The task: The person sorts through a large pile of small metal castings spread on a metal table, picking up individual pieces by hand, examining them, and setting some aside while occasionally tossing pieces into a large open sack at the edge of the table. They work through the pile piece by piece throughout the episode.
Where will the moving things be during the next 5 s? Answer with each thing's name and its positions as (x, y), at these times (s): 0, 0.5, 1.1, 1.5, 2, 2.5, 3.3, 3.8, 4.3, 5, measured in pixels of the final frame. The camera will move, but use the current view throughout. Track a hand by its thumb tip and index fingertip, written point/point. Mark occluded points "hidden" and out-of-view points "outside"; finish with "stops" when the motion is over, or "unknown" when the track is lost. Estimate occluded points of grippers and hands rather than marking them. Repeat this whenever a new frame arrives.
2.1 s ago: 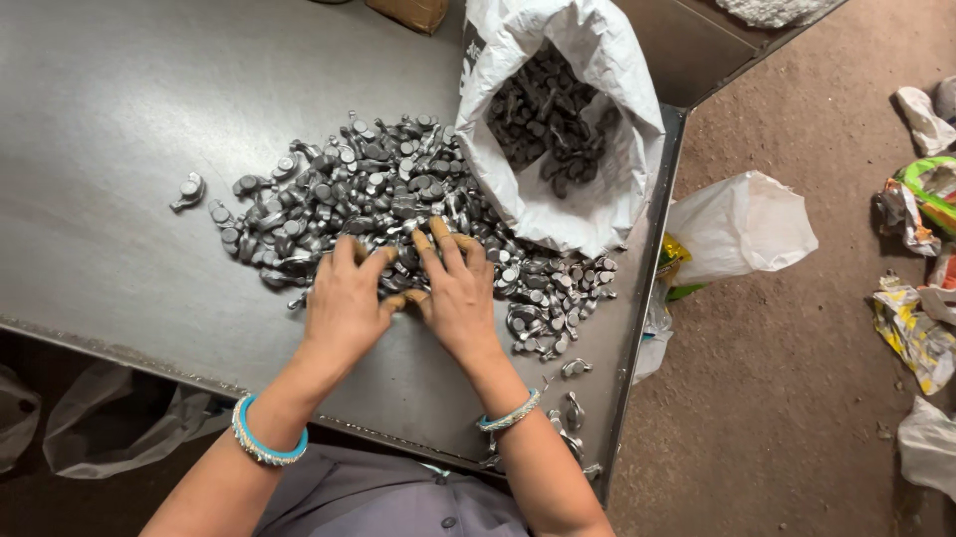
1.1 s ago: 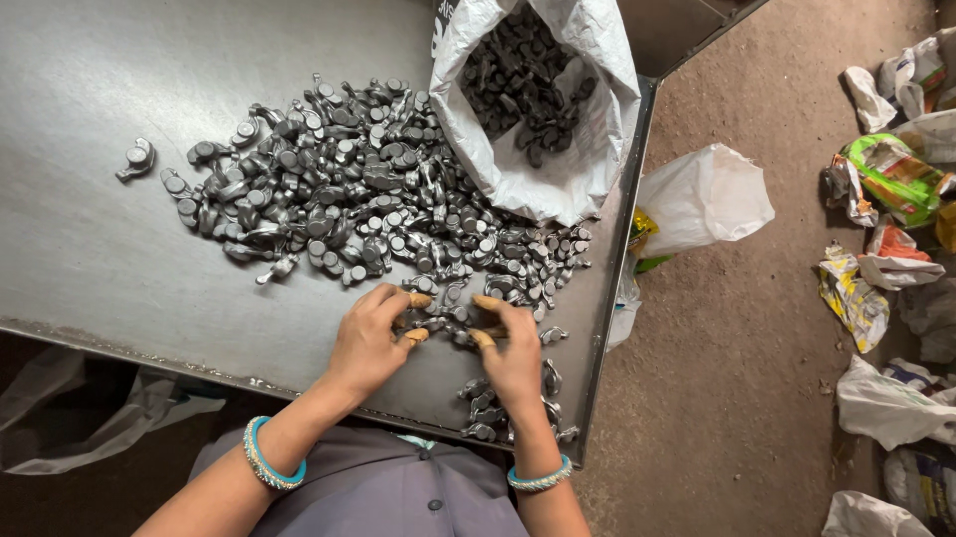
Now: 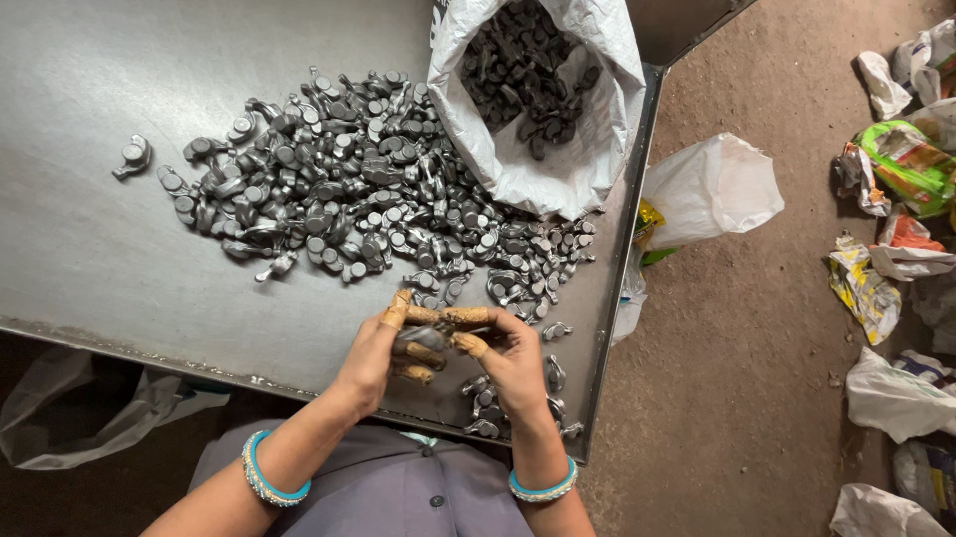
handful of metal castings: (418, 343) (382, 328) (374, 325) (378, 320) (381, 320) (398, 309) (377, 327) (395, 339) (451, 261) hidden
small metal casting: hidden hidden hidden hidden (427, 303) (489, 328) hidden hidden hidden hidden
small metal casting: hidden hidden hidden hidden hidden hidden (436, 304) (446, 325) hidden hidden
small metal casting: hidden hidden hidden hidden hidden hidden hidden hidden (471, 308) (463, 330)
left hand: (407, 292)/(441, 313) (394, 288)/(412, 291) (376, 273)/(414, 304) (380, 270)/(419, 300) (400, 287)/(414, 286) (428, 308)/(420, 282) (387, 277)/(409, 280) (407, 301)/(426, 301) (459, 207)/(477, 216) (454, 319)/(467, 299)
right hand: (460, 341)/(463, 316) (454, 352)/(468, 335) (442, 338)/(454, 314) (465, 330)/(468, 312) (433, 333)/(433, 300) (500, 324)/(488, 312) (447, 321)/(443, 285) (460, 330)/(457, 313) (465, 310)/(486, 292) (476, 328)/(465, 319)

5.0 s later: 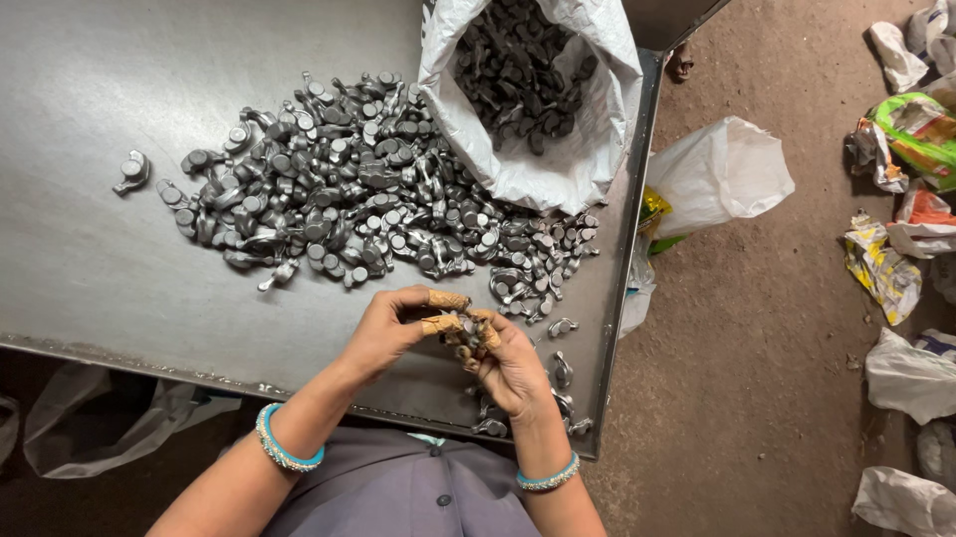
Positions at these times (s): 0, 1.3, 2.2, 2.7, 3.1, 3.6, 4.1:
small metal casting: (468, 330) (422, 308) (437, 376) (450, 403) stops
small metal casting: hidden (452, 287) (462, 317) (461, 332) (463, 347) hidden hidden
small metal casting: hidden (446, 287) (446, 287) (446, 287) (446, 287) (453, 296) (477, 315)
left hand: (459, 318)/(471, 298) (418, 272)/(425, 270) (445, 388)/(447, 373) (446, 339)/(452, 311) (450, 325)/(452, 323) (435, 288)/(442, 285) (440, 289)/(438, 261)
right hand: (482, 326)/(471, 317) (468, 299)/(472, 285) (478, 347)/(485, 312) (478, 343)/(479, 322) (485, 342)/(483, 333) (457, 310)/(476, 286) (485, 332)/(492, 312)

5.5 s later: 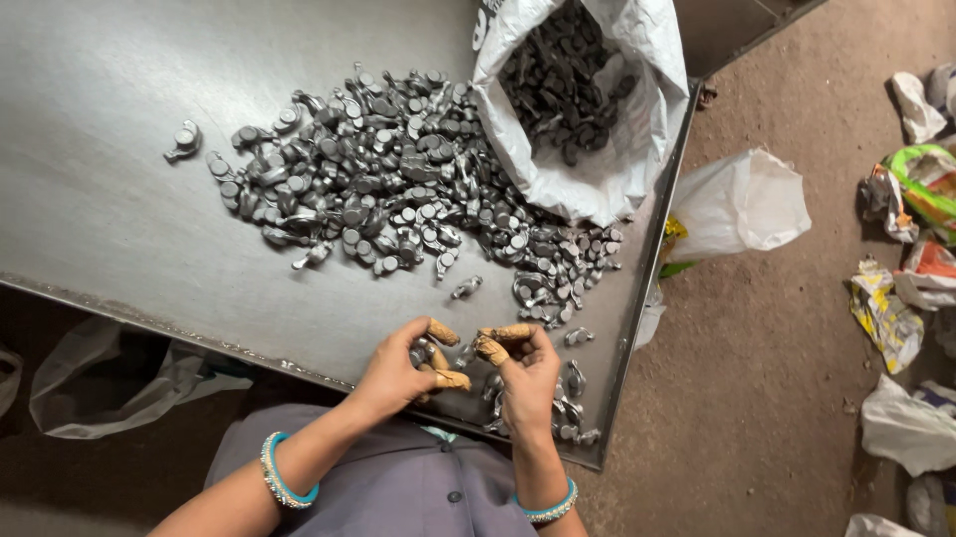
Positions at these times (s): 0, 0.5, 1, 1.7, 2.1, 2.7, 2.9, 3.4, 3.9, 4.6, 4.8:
small metal casting: (466, 286) (460, 294) (459, 306) (470, 324) hidden hidden hidden hidden hidden hidden hidden
handful of metal castings: hidden hidden hidden (416, 331) (359, 291) (393, 296) (415, 310) (411, 336) (409, 315) (435, 318) (437, 325)
left hand: (454, 375)/(452, 344) (402, 169)/(396, 161) outside (438, 313)/(453, 316) (403, 280)/(400, 258) (419, 293)/(420, 263) (439, 316)/(444, 290) (441, 317)/(454, 313) (404, 259)/(446, 278) (435, 280)/(458, 282) (432, 282)/(462, 284)
right hand: (492, 347)/(502, 332) (485, 310)/(466, 282) (471, 316)/(465, 294) (486, 336)/(480, 318) (422, 279)/(432, 247) (450, 311)/(457, 285) (473, 341)/(490, 317) (512, 344)/(506, 321) (477, 312)/(476, 279) (440, 346)/(462, 323) (462, 346)/(476, 329)

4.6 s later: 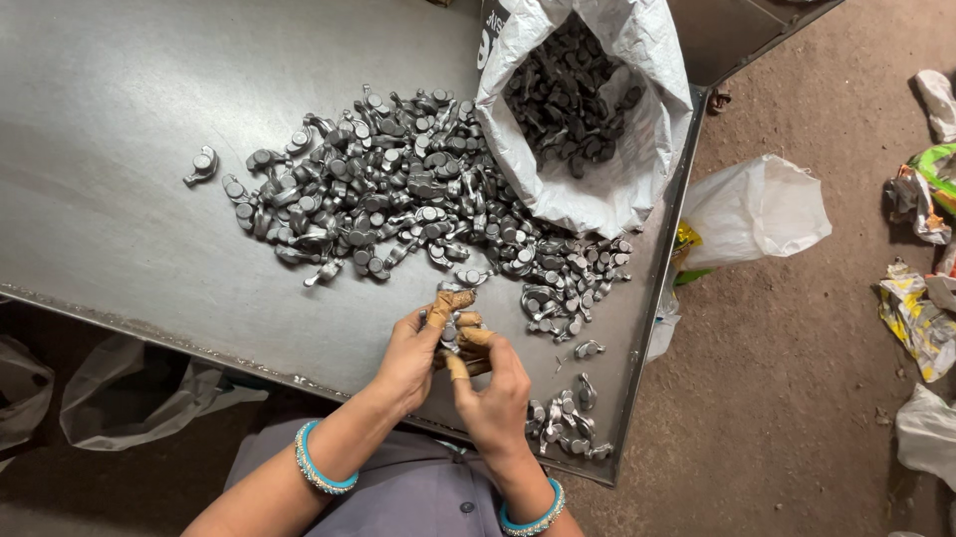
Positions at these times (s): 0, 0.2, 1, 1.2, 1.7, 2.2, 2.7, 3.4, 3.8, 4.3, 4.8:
handful of metal castings: (445, 331) (448, 338) (380, 302) (379, 300) (403, 314) (418, 325) (421, 324) (407, 309) (422, 315) (425, 339) (411, 342)
small metal casting: (451, 336) (460, 339) (531, 364) (533, 381) hidden hidden hidden hidden hidden hidden hidden
small metal casting: hidden hidden (455, 325) (455, 325) (465, 348) (478, 357) (523, 353) hidden hidden hidden hidden
small metal casting: hidden hidden (470, 332) (470, 332) (470, 332) (470, 332) (470, 332) (469, 319) (503, 331) (507, 350) hidden
small metal casting: hidden hidden (452, 289) (452, 289) (452, 289) (452, 289) (452, 289) (452, 289) (461, 297) (472, 317) (462, 314)
left hand: (445, 294)/(468, 295) (442, 295)/(472, 297) (416, 314)/(412, 270) (410, 319)/(406, 268) (441, 336)/(441, 299) (451, 345)/(453, 317) (456, 329)/(458, 314) (448, 308)/(456, 286) (449, 332)/(454, 306) (464, 333)/(476, 325) (425, 301)/(449, 306)
right hand: (451, 358)/(472, 336) (473, 359)/(486, 341) (545, 381)/(554, 369) (553, 404)/(554, 383) (471, 365)/(484, 336) (472, 380)/(490, 347) (538, 356)/(520, 339) (461, 335)/(470, 309) (514, 337)/(519, 321) (523, 346)/(516, 333) (475, 329)/(473, 307)

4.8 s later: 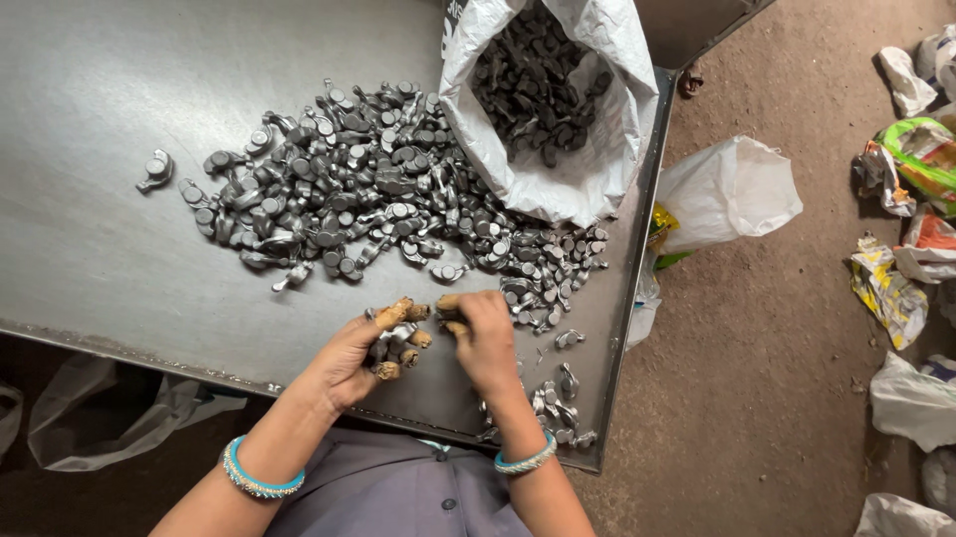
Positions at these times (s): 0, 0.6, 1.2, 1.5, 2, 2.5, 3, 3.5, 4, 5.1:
handful of metal castings: (391, 342) (417, 349) (527, 114) hidden hidden hidden hidden hidden hidden hidden
small metal casting: (442, 310) (475, 342) hidden hidden hidden hidden hidden hidden hidden hidden
small metal casting: (448, 272) (448, 272) (448, 272) (435, 272) (474, 333) (485, 346) hidden hidden hidden hidden
handful of metal castings: hidden hidden hidden hidden hidden (423, 348) (414, 333) (388, 285) (406, 303) (382, 341)
small metal casting: hidden hidden hidden hidden hidden (423, 262) (423, 262) (423, 262) (423, 262) (437, 306)
left hand: (403, 299)/(429, 303) (430, 316)/(445, 316) (550, 123)/(515, 69) (449, 202)/(451, 176) (399, 223)/(418, 209) (437, 356)/(433, 335) (427, 282)/(445, 303) (421, 277)/(405, 232) (433, 302)/(435, 263) (400, 290)/(414, 304)
right hand: (457, 324)/(453, 302) (487, 349)/(487, 321) (467, 295)/(480, 271) (439, 286)/(434, 263) (489, 336)/(503, 319) (503, 350)/(511, 327) (460, 307)/(465, 292) (443, 281)/(426, 251) (462, 333)/(469, 297) (449, 317)/(444, 283)

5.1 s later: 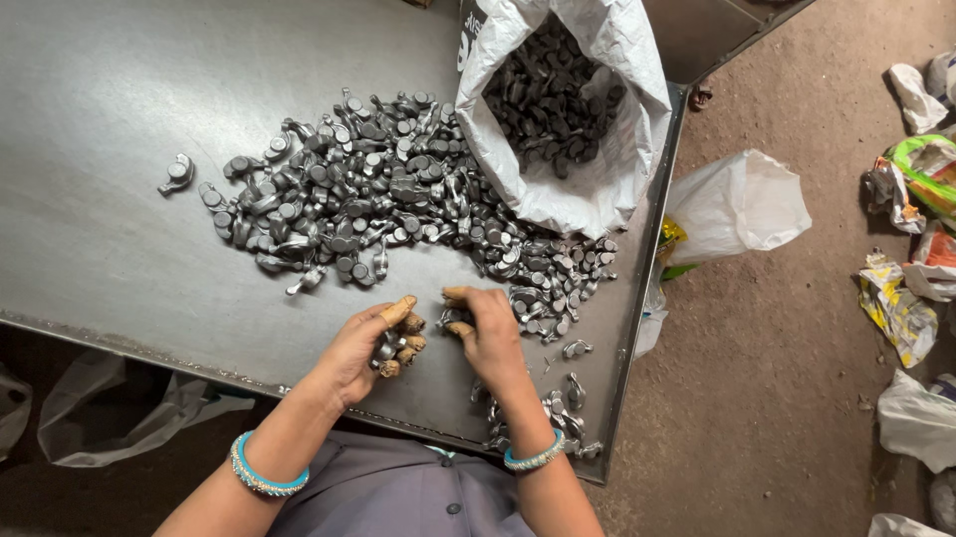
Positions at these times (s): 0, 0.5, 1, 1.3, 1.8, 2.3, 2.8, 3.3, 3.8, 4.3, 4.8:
handful of metal castings: (390, 346) (417, 357) (307, 309) (232, 275) (375, 304) (404, 324) (428, 370) (388, 345) (426, 370) (360, 359) (399, 355)
small metal casting: (451, 315) (476, 337) hidden hidden hidden hidden hidden hidden hidden hidden hidden
small metal casting: hidden hidden hidden hidden hidden hidden (488, 340) (469, 346) (473, 354) hidden hidden
small metal casting: hidden hidden hidden hidden hidden (482, 304) (482, 304) (482, 304) (482, 304) (481, 303) (503, 348)
left hand: (410, 297)/(423, 310) (443, 308)/(453, 325) (349, 287)/(353, 270) (272, 257)/(254, 247) (407, 294)/(396, 271) (434, 304)/(441, 291) (440, 324)/(462, 336) (400, 304)/(423, 302) (439, 325)/(469, 335) (389, 323)/(407, 324) (425, 315)/(443, 322)
right hand: (457, 324)/(452, 290) (490, 339)/(485, 326) (400, 303)/(404, 278) (341, 279)/(334, 239) (440, 303)/(444, 282) (524, 334)/(514, 328) (489, 350)/(488, 325) (471, 351)/(481, 322) (495, 352)/(488, 332) (453, 342)/(471, 326) (511, 349)/(510, 320)

